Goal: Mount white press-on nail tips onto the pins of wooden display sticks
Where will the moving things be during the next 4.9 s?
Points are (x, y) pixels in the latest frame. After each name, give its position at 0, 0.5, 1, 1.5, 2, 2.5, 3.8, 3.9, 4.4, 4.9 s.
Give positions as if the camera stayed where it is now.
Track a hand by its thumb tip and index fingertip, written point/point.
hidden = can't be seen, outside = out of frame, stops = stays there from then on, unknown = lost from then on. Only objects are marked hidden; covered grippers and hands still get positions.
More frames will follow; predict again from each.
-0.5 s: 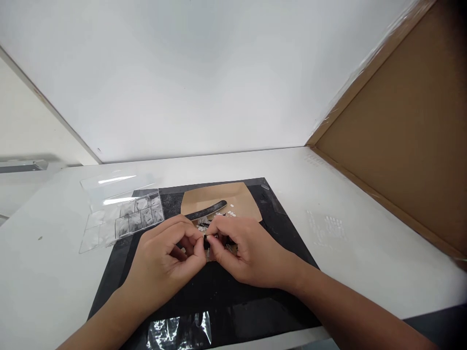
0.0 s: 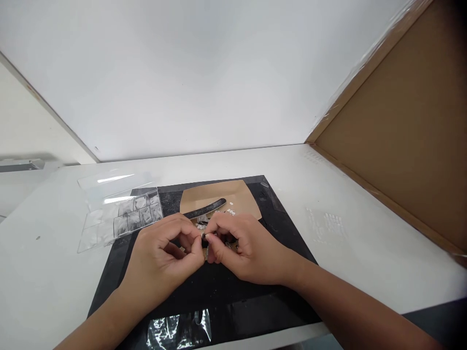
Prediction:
small dark press-on nail tip: (204, 241) (205, 241) (205, 234) (208, 237) (209, 235) (206, 228) stops
left hand: (199, 239)/(201, 249) (201, 238)/(202, 246) (204, 233)/(208, 244) (205, 240)/(207, 244) (205, 238)/(208, 242) (199, 233)/(204, 230) (197, 230)/(202, 231) (198, 231)/(203, 229) (200, 232)/(205, 235) (198, 232)/(207, 236)
right hand: (208, 242)/(208, 246) (207, 240)/(210, 246) (210, 235)/(209, 242) (221, 235)/(212, 246) (220, 233)/(211, 242) (212, 231)/(205, 230) (208, 229)/(205, 233) (208, 227)/(206, 235) (210, 227)/(210, 238) (212, 231)/(209, 238)

